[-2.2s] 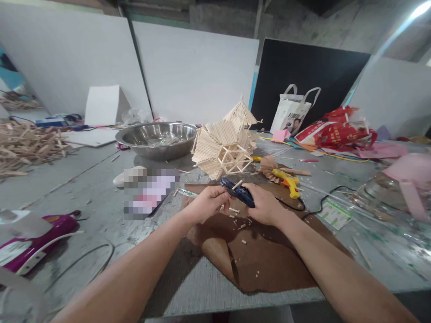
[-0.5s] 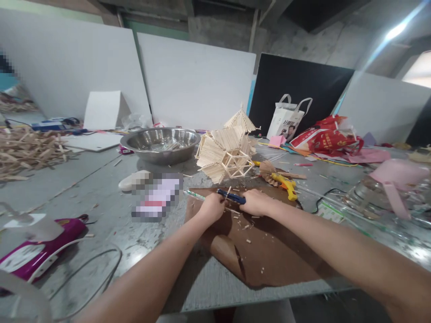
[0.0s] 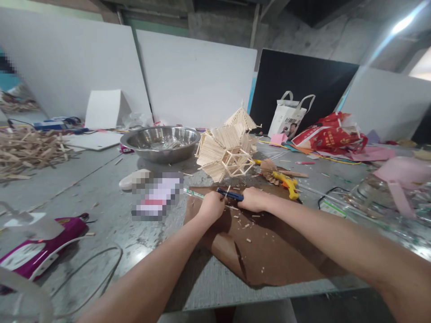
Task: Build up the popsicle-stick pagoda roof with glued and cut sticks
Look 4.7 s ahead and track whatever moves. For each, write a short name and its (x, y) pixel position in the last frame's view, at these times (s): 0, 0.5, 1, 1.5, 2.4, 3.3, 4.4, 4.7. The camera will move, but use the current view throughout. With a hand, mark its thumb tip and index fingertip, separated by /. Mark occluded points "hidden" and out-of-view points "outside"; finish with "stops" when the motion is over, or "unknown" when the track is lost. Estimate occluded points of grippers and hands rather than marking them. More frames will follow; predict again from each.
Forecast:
blue-handled cutting shears: (232, 195) (232, 195) (236, 192) (249, 201) stops
short wooden stick: (227, 191) (227, 191) (227, 192) (234, 193) (243, 172) (242, 171) hidden hidden
left hand: (226, 200)/(225, 205) (225, 200)/(225, 206) (229, 195)/(227, 205) (237, 197)/(235, 206) (236, 198)/(234, 207) (230, 194)/(227, 204) (220, 201)/(217, 205) (219, 200)/(217, 204)
right hand: (238, 205)/(242, 202) (231, 205)/(241, 202) (233, 201)/(245, 197) (241, 191)/(235, 186) (245, 172)/(243, 171) (244, 173)/(243, 173) (229, 189)/(226, 188) (225, 186)/(224, 186)

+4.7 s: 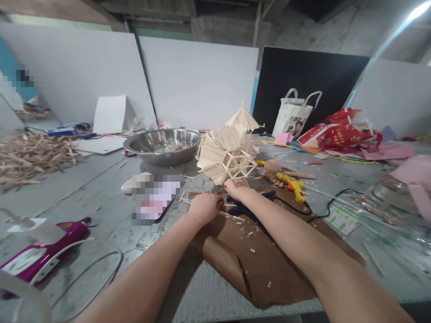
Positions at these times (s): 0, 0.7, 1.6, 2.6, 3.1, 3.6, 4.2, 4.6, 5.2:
blue-handled cutting shears: (245, 209) (245, 209) (245, 209) (245, 209) (245, 209) (245, 209) (253, 199) (261, 183) (275, 172)
short wooden stick: hidden (233, 188) (237, 175) (237, 199) (234, 196) (237, 190) (239, 209) (235, 208) (248, 196)
left hand: (221, 203)/(219, 207) (226, 192)/(227, 194) (231, 182)/(230, 190) (225, 205)/(223, 208) (229, 197)/(226, 201) (238, 193)/(234, 201) (240, 215)/(235, 218) (234, 213)/(232, 217) (249, 199)/(247, 203)
right hand: (227, 189)/(226, 188) (241, 190)/(238, 189) (246, 174)/(243, 173) (247, 196)/(246, 196) (240, 193)/(238, 195) (243, 194)/(249, 195) (263, 211)/(261, 205) (272, 197)/(269, 194) (273, 183)/(269, 180)

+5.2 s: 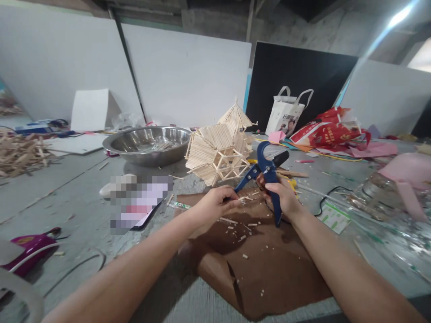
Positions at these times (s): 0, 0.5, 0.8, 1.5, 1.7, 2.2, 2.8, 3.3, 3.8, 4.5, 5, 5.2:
blue-handled cutting shears: (268, 174) (276, 174) (250, 186) (246, 191) (246, 191) (245, 191) (245, 191) (244, 191) (243, 191) (242, 191) (247, 188) (252, 186)
short wooden stick: (240, 199) (240, 197) (232, 185) (234, 190) (234, 190) (230, 190) hidden hidden hidden hidden (232, 190) (231, 187)
left hand: (241, 202)/(239, 207) (243, 199)/(245, 203) (231, 188)/(233, 191) (229, 196)/(237, 195) (230, 196)/(239, 195) (232, 195)/(233, 203) (231, 194)/(235, 201) (232, 194)/(233, 203) (231, 194)/(234, 200) (230, 194)/(234, 197) (233, 193)/(233, 196) (234, 190)/(235, 192)
right hand: (266, 185)/(262, 182) (264, 189)/(256, 176) (251, 197)/(249, 181) (247, 202)/(246, 185) (247, 202)/(245, 185) (249, 203)/(246, 189) (249, 203)/(248, 193) (248, 202)/(248, 195) (248, 202)/(248, 195) (249, 203)/(250, 196) (250, 199)/(251, 192) (254, 197)/(250, 187)

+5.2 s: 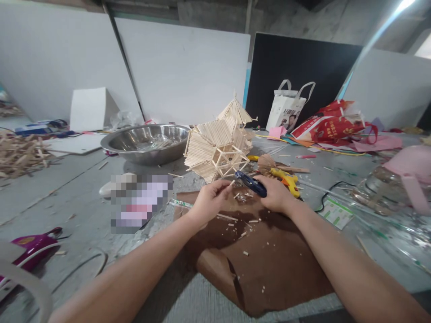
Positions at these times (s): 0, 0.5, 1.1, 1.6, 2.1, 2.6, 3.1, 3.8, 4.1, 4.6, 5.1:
blue-handled cutting shears: (252, 183) (247, 200) (252, 201) stops
yellow hot glue gun: (288, 179) (288, 179) (288, 179) (288, 179) (288, 179) (288, 179) (284, 176) (288, 164) (290, 161) (272, 167) (269, 170)
short wooden stick: (231, 184) (231, 184) (237, 195) (238, 172) (235, 171) (236, 191) (233, 196) stops
left hand: (233, 187)/(235, 189) (232, 186)/(232, 194) (239, 198)/(241, 205) (232, 190)/(233, 195) (231, 194)/(232, 203) (236, 192)/(237, 189) (230, 192)/(231, 196) stops
right hand: (254, 194)/(251, 184) (248, 213)/(243, 192) (243, 198)/(240, 198) (242, 173)/(241, 172) (239, 172)/(238, 171) (240, 197)/(239, 196) (281, 175)/(289, 178) (288, 166)/(295, 167) (283, 167)/(284, 166) (266, 181)/(264, 179) (265, 177)/(263, 176)

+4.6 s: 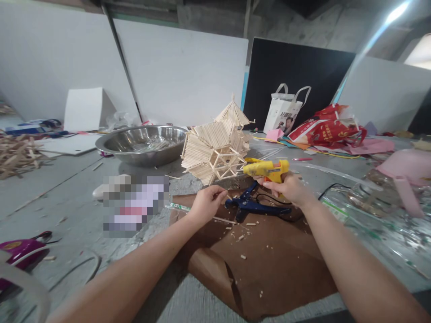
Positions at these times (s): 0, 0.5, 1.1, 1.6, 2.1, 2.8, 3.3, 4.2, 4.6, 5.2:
yellow hot glue gun: (269, 170) (266, 172) (264, 173) (265, 173) (266, 174) (281, 166) (282, 180) stops
short wooden stick: (230, 196) (230, 197) (230, 197) (230, 197) (230, 196) (229, 196) (228, 193) (234, 185) (228, 176) (228, 176)
left hand: (226, 192)/(226, 198) (226, 192)/(226, 198) (226, 193)/(226, 198) (226, 193)/(226, 198) (226, 193)/(227, 198) (226, 192)/(226, 197) (226, 187)/(225, 195) (225, 189)/(223, 185) (221, 184)/(223, 171) (227, 183)/(230, 170)
right hand: (263, 183)/(262, 182) (262, 179)/(260, 178) (263, 180)/(259, 178) (263, 180)/(261, 177) (263, 181)/(262, 179) (280, 166)/(279, 179) (282, 173)/(286, 181) (242, 186)/(240, 185) (238, 170)/(235, 168) (236, 171)/(234, 169)

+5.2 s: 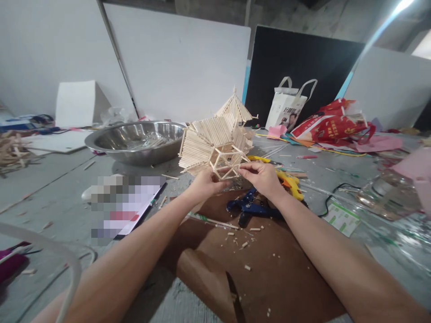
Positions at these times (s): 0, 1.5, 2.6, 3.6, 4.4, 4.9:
right hand: (239, 171)/(237, 169) (245, 169)/(246, 169) (240, 173)/(236, 173) stops

